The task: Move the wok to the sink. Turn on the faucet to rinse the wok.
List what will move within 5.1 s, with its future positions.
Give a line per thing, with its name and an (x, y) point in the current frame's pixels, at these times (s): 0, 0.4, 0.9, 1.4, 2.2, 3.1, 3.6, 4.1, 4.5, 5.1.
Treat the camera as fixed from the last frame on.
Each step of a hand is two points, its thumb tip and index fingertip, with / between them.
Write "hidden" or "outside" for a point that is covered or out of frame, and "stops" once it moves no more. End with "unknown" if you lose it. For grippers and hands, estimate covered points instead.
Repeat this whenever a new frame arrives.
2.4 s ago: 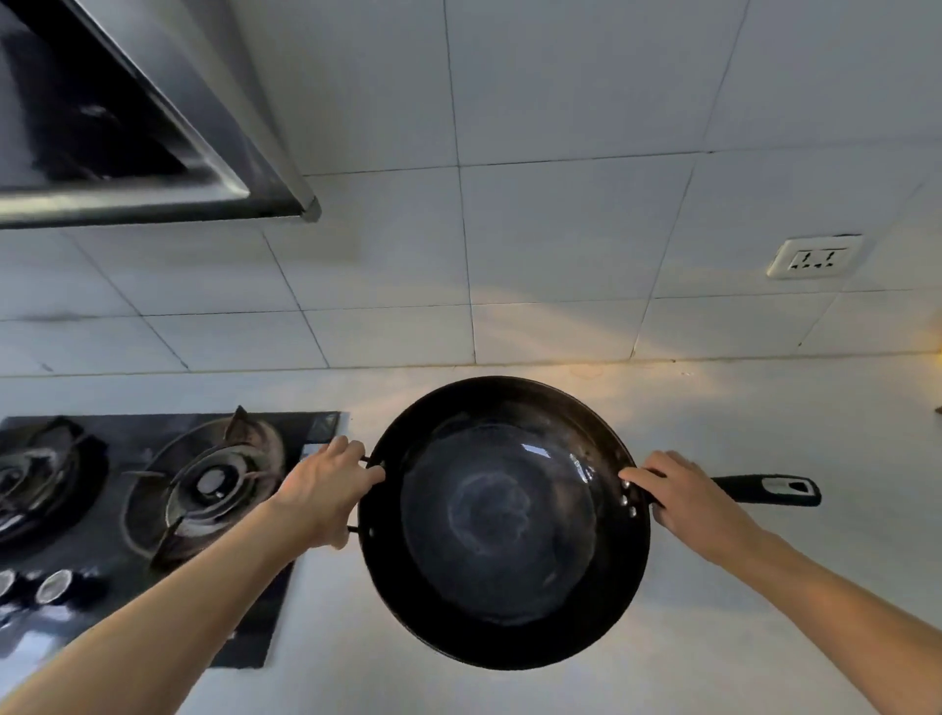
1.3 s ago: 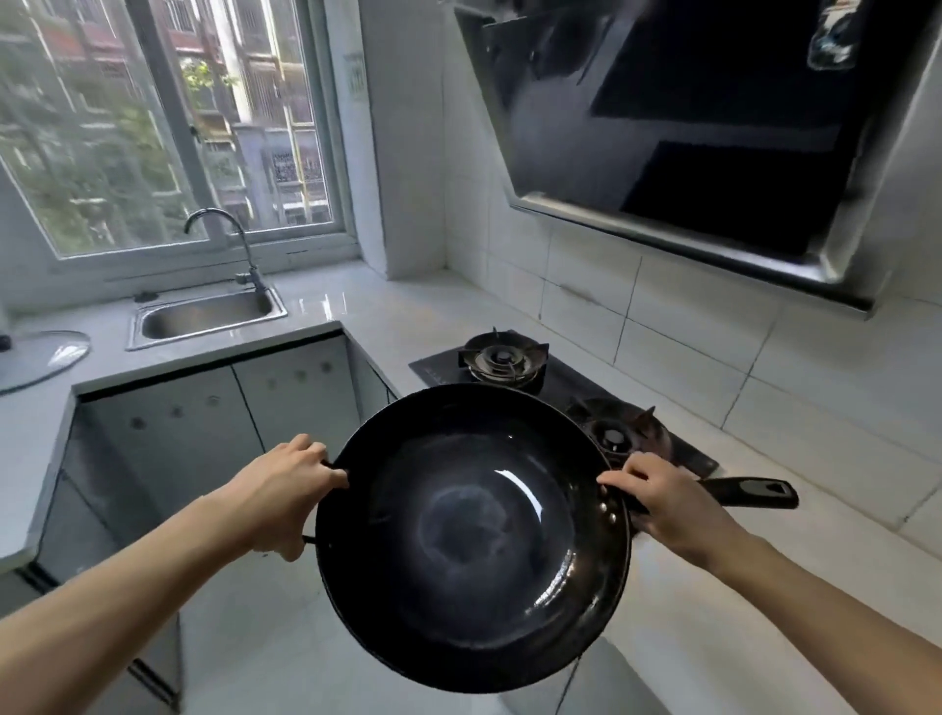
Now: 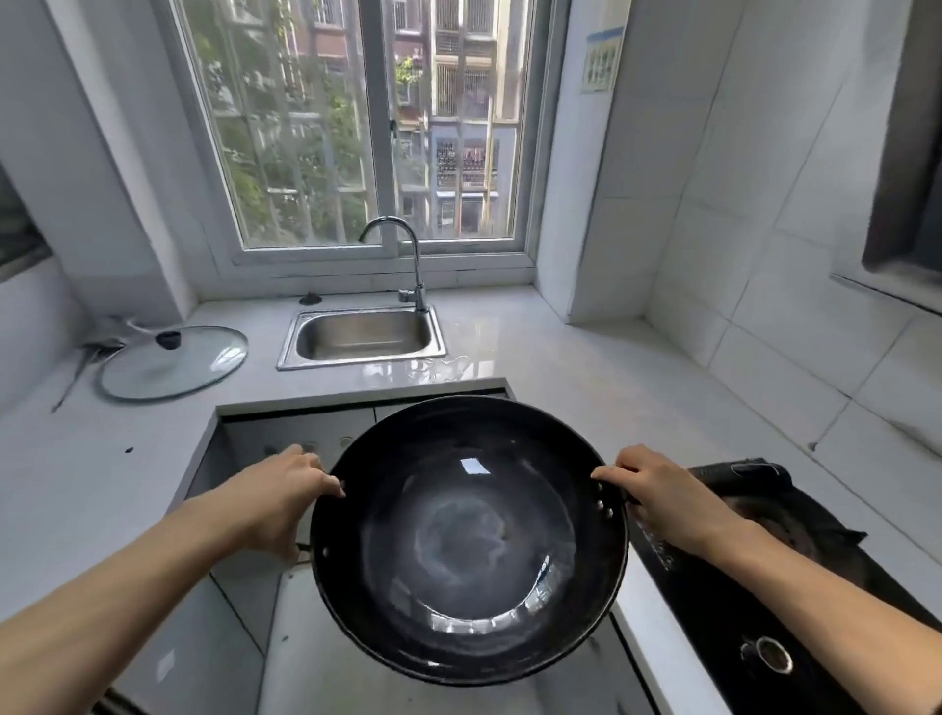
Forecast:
black wok: (468, 540) (400, 449) (400, 377) (377, 335) (360, 310) (359, 323) stops
left hand: (300, 559)/(353, 489) (265, 454)/(310, 411) (299, 380)/(328, 357) (286, 339)/(312, 322) (290, 310)/(313, 297) (294, 323)/(312, 311) (293, 325)/(311, 312) (280, 329)/(299, 317) stops
right hand: (645, 506)/(596, 476) (539, 427)/(504, 405) (491, 363)/(474, 348) (456, 323)/(438, 308) (433, 301)/(417, 293) (423, 316)/(410, 311) (423, 324)/(408, 317) (414, 314)/(406, 305) (396, 289)/(393, 278) (401, 296)/(394, 287)

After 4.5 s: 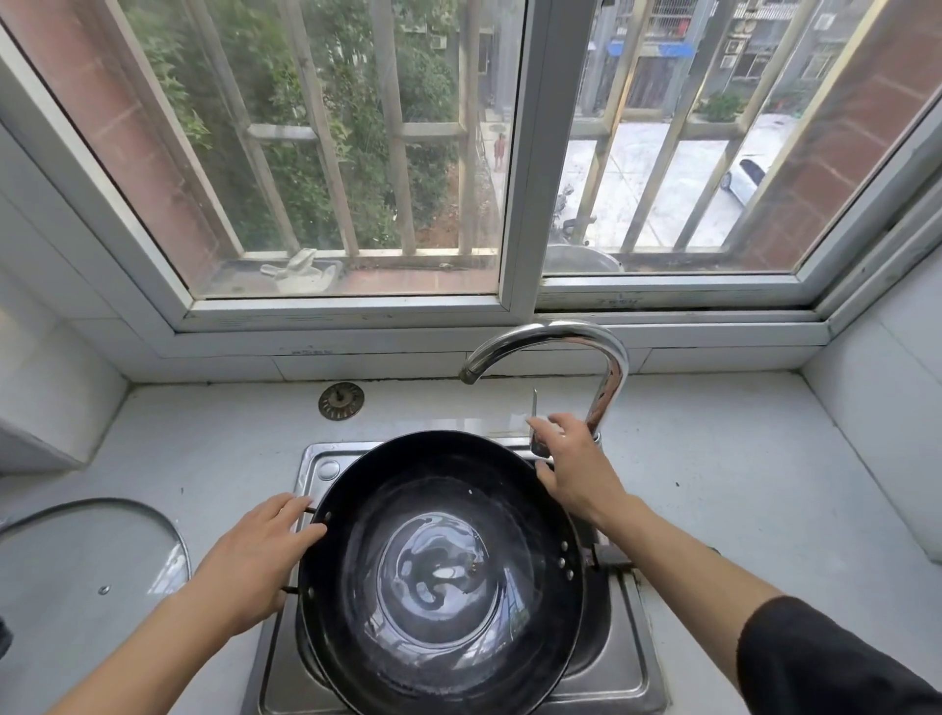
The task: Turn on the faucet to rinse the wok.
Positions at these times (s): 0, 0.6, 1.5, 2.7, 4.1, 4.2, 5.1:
black wok: (440, 582) (442, 574) (444, 578) (444, 577) (444, 583) (445, 582) (472, 613)
left hand: (251, 636)/(304, 552) (248, 629)/(303, 555) (280, 566)/(327, 515) (278, 566)/(326, 515) (250, 618)/(304, 559) (250, 611)/(303, 555) (301, 631)/(355, 521)
right hand: (540, 461)/(531, 421) (540, 448)/(525, 422) (548, 451)/(522, 426) (546, 451)/(519, 430) (604, 576)/(563, 541) (608, 572)/(566, 543) (656, 587)/(604, 541)

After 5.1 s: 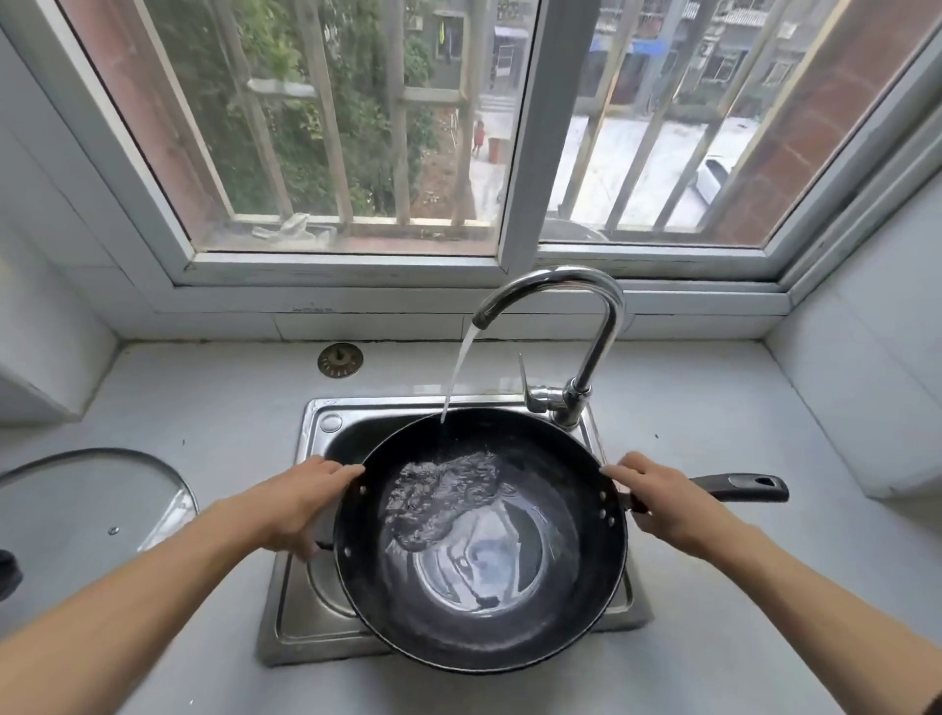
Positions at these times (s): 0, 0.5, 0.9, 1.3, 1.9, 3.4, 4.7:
black wok: (480, 540) (501, 512) (518, 504) (538, 500) (537, 473) (523, 437) (439, 373)
left hand: (319, 559)/(365, 462) (346, 525)/(388, 436) (370, 502)/(411, 425) (390, 501)/(427, 422) (406, 461)/(426, 388) (370, 418)/(401, 369) (265, 387)/(299, 315)
right hand: (644, 513)/(598, 475) (673, 486)/(623, 450) (706, 499)/(653, 458) (735, 493)/(679, 459) (733, 508)/(683, 460) (696, 508)/(658, 460) (585, 441)/(567, 404)

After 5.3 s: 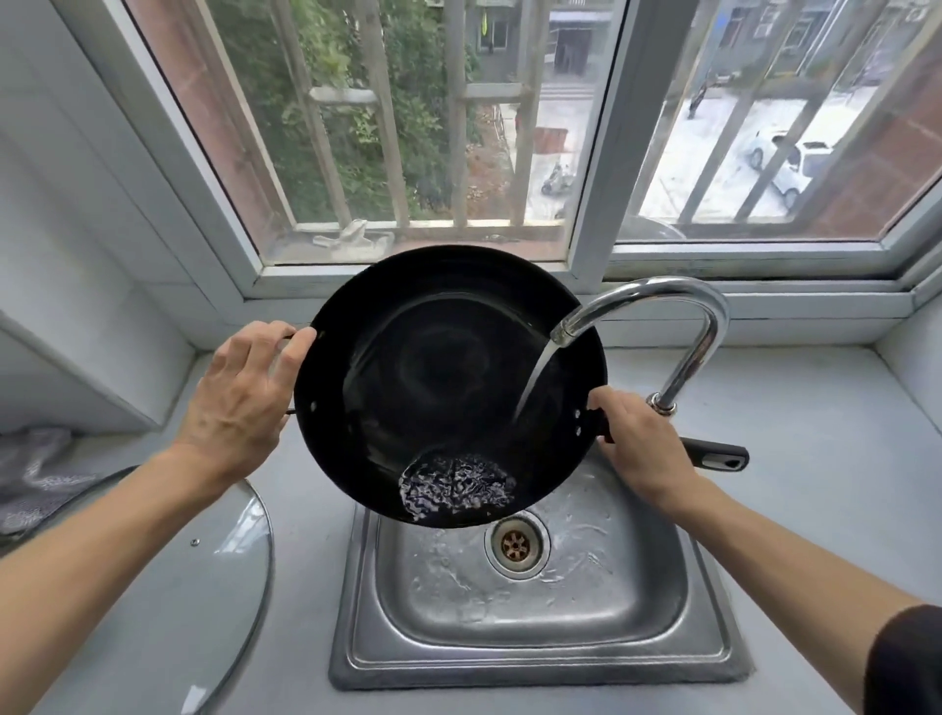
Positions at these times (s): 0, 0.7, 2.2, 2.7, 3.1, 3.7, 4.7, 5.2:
black wok: (450, 386) (407, 392) (447, 538) (495, 558) (526, 557) (562, 541) (522, 557) (525, 550)
left hand: (261, 415)/(297, 332) (208, 422)/(246, 336) (265, 565)/(314, 456) (312, 588)/(364, 495) (342, 590)/(394, 509) (398, 556)/(435, 471) (353, 522)/(332, 509) (354, 508)/(335, 504)
right hand: (610, 442)/(595, 407) (566, 441)/(548, 405) (605, 497)/(584, 464) (673, 500)/(636, 474) (725, 494)/(682, 466) (787, 508)/(732, 474) (719, 540)/(682, 516) (718, 517)/(715, 487)

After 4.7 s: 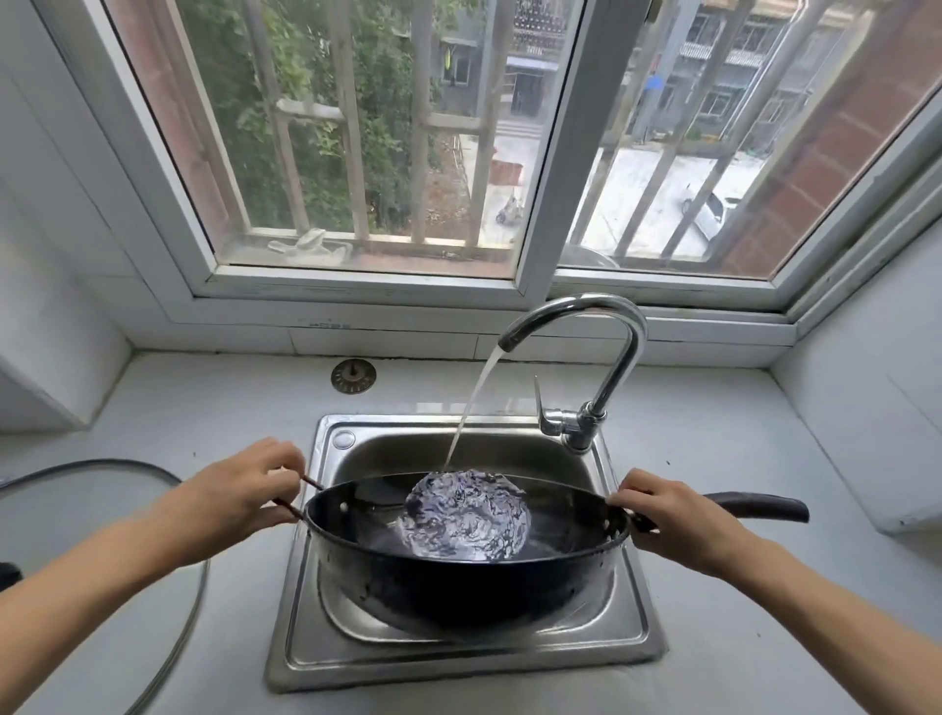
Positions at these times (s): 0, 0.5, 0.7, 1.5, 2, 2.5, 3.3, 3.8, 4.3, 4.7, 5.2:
black wok: (465, 545) (468, 538) (468, 506) (467, 510) (467, 483) (484, 466) (510, 465) (488, 467) (438, 466) (414, 462) (435, 453)
left hand: (302, 514)/(281, 501) (304, 498)/(284, 497) (303, 503)/(288, 498) (309, 484)/(294, 487) (320, 466)/(314, 467) (345, 435)/(340, 428) (389, 406)/(384, 401) (357, 424)/(351, 421) (289, 459)/(286, 451) (264, 464)/(262, 460) (298, 432)/(294, 428)
right hand: (638, 528)/(608, 506) (638, 508)/(635, 479) (629, 499)/(633, 459) (622, 519)/(612, 437) (615, 497)/(598, 423) (618, 498)/(608, 424) (635, 520)/(639, 448) (623, 509)/(617, 434) (580, 465)/(561, 400) (561, 451)/(532, 385) (574, 463)/(554, 394)

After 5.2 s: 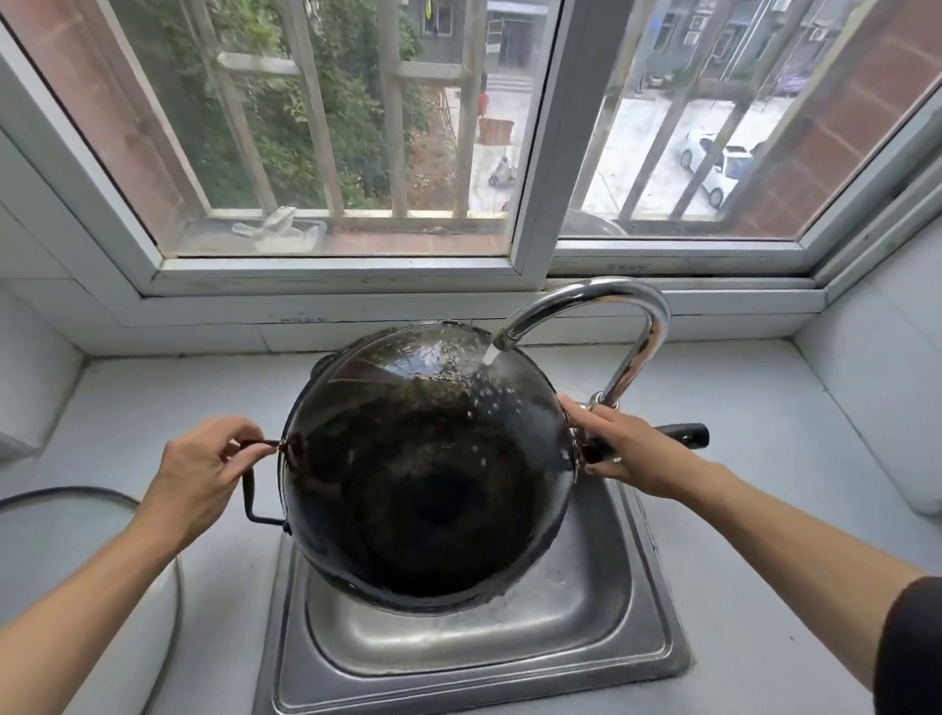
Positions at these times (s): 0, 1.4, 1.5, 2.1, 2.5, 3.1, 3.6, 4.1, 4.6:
black wok: (427, 466) (459, 553) (462, 577) (447, 570) (453, 575) (452, 578) (451, 536) (451, 496) (449, 503)
left hand: (268, 451)/(262, 448) (272, 535)/(251, 524) (269, 549)/(243, 540) (255, 588)/(238, 563) (256, 629)/(263, 574) (295, 593)/(319, 474) (287, 564)/(311, 464) (281, 576)/(280, 478) (290, 514)/(274, 493)
right hand: (585, 465)/(560, 391) (650, 525)/(641, 512) (659, 525)/(650, 513) (636, 547)/(612, 526) (635, 550)/(599, 520) (618, 558)/(583, 499) (621, 529)/(594, 486) (618, 519)/(600, 477) (622, 525)/(604, 491)

